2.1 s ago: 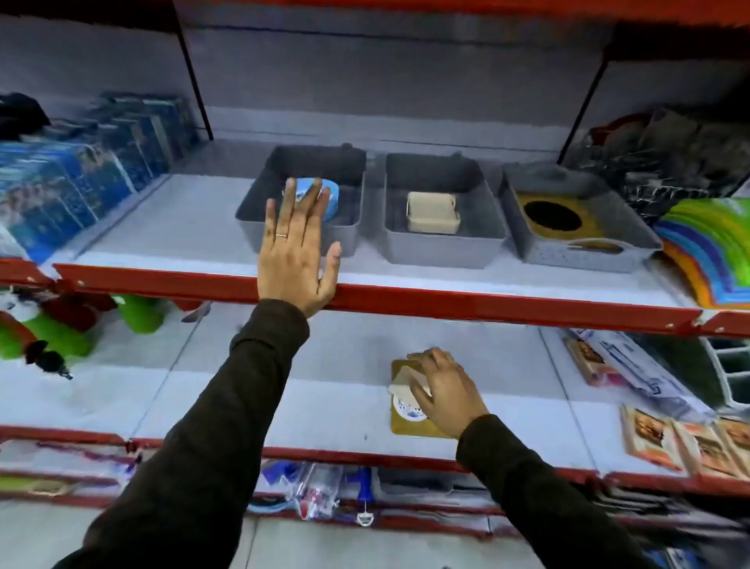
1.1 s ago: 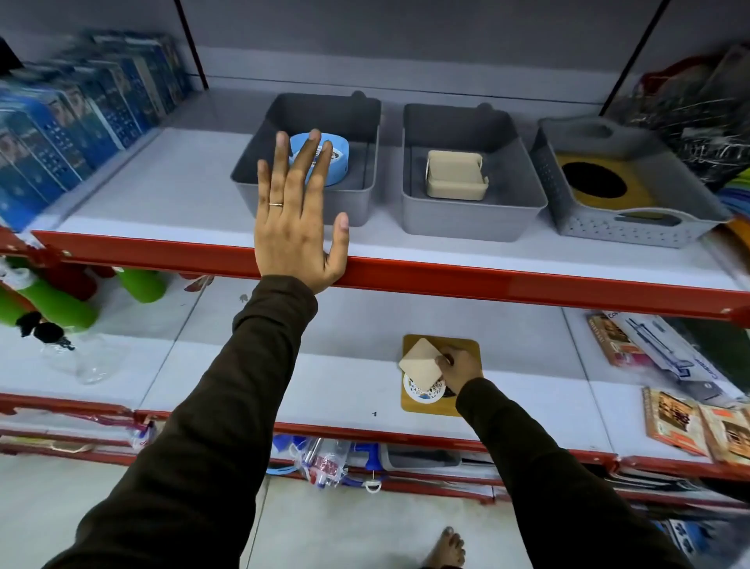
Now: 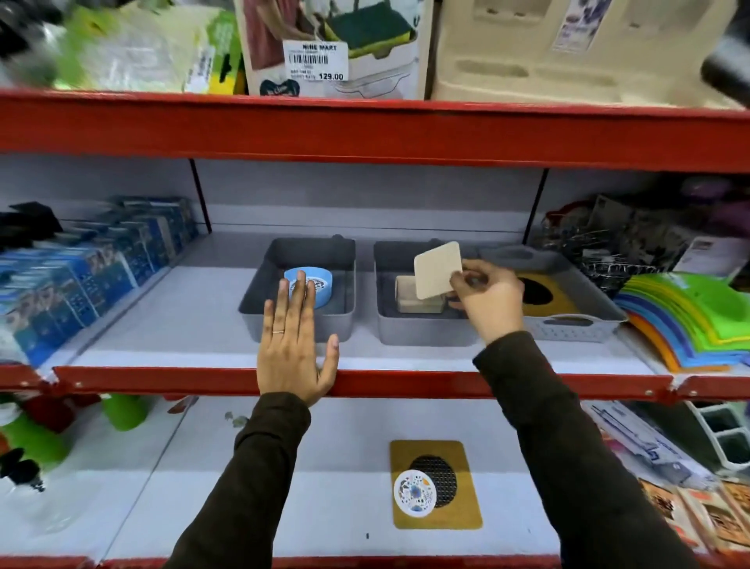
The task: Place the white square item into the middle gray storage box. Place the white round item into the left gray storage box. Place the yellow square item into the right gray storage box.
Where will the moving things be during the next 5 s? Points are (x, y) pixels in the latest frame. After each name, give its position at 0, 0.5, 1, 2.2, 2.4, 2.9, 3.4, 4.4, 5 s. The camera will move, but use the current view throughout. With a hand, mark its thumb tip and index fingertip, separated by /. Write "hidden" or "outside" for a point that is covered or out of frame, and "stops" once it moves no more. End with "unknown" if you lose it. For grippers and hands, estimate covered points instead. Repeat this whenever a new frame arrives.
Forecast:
cream square coaster: (437, 270) (417, 291) stops
white round floral coaster: (414, 493) (414, 493) (414, 493) (441, 370) (438, 364) (333, 269) (308, 284) stops
yellow square mat with black mesh circle: (434, 482) (434, 482) (434, 482) (434, 482) (434, 482) (434, 482) (434, 482) (433, 481) (441, 507)
left hand: (329, 330)/(299, 282) (329, 332)/(299, 285) (330, 330)/(302, 283) (327, 336)/(303, 285) (327, 337)/(301, 284) (328, 335)/(298, 282) (330, 336)/(301, 286) (391, 500)/(389, 491) (393, 550)/(388, 526)
right hand: (453, 279)/(456, 268) (432, 281)/(438, 278) (405, 454)/(405, 445) (472, 388)/(475, 372) (468, 381)/(471, 365) (349, 274)/(352, 269) (354, 271)/(350, 263) (467, 506)/(472, 491) (501, 561)/(496, 520)

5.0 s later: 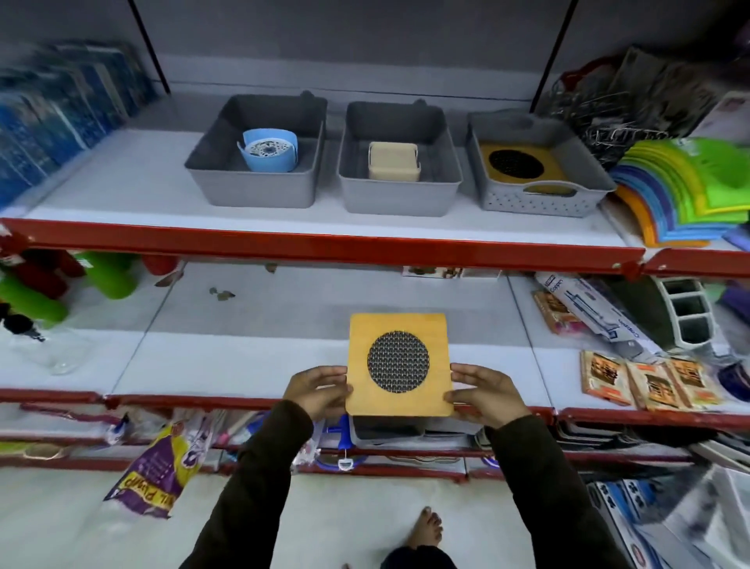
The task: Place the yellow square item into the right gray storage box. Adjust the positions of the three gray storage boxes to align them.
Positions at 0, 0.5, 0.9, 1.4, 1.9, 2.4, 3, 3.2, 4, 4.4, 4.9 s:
yellow square mat with black mesh circle: (398, 363) (413, 236) (437, 191) (535, 141) (537, 155) (516, 161) stops
left hand: (350, 391)/(348, 375) (338, 278)/(336, 251) (361, 223)/(359, 200) (481, 149)/(482, 138) (499, 154)/(506, 148) (459, 109)/(452, 65) (265, 146)/(263, 128) (257, 163)/(258, 149) (239, 118)/(265, 143) (305, 105)/(307, 87) (390, 160)/(388, 155)
right hand: (444, 402)/(445, 373) (477, 299)/(485, 258) (501, 250)/(506, 208) (604, 171)/(597, 156) (595, 165)/(578, 160) (519, 116)/(528, 98) (312, 128)/(288, 113) (288, 143)/(277, 140) (268, 131)/(256, 128) (363, 108)/(353, 85) (402, 151)/(398, 161)

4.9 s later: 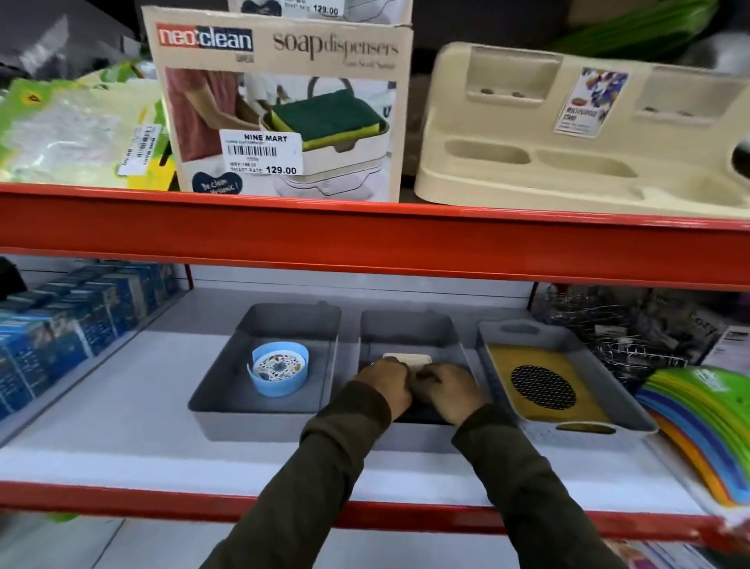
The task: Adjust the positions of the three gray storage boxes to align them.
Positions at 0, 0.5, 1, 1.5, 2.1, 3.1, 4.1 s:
cream square coaster: (408, 363) (411, 374) (416, 385) stops
gray storage box: (272, 370) (272, 370) (272, 370) (272, 370) (272, 370) (272, 370) (299, 408)
gray storage box: (411, 375) (411, 375) (411, 375) (411, 375) (411, 375) (449, 438) (451, 456)
gray perforated basket with handles: (555, 384) (555, 384) (555, 384) (558, 385) (563, 384) (617, 468) (624, 485)
cream square coaster holder: (408, 368) (411, 380) (415, 392) stops
left hand: (408, 387)/(403, 374) (402, 353)/(397, 358) (565, 400)/(546, 385) (562, 407)/(537, 400) (545, 389)/(514, 368) (508, 518)/(489, 445) (344, 546)/(349, 477)
right hand: (420, 377)/(414, 381) (429, 367)/(424, 363) (572, 405)/(548, 374) (569, 406)/(552, 387) (559, 406)/(545, 385) (566, 520)/(528, 461) (488, 556)/(447, 490)

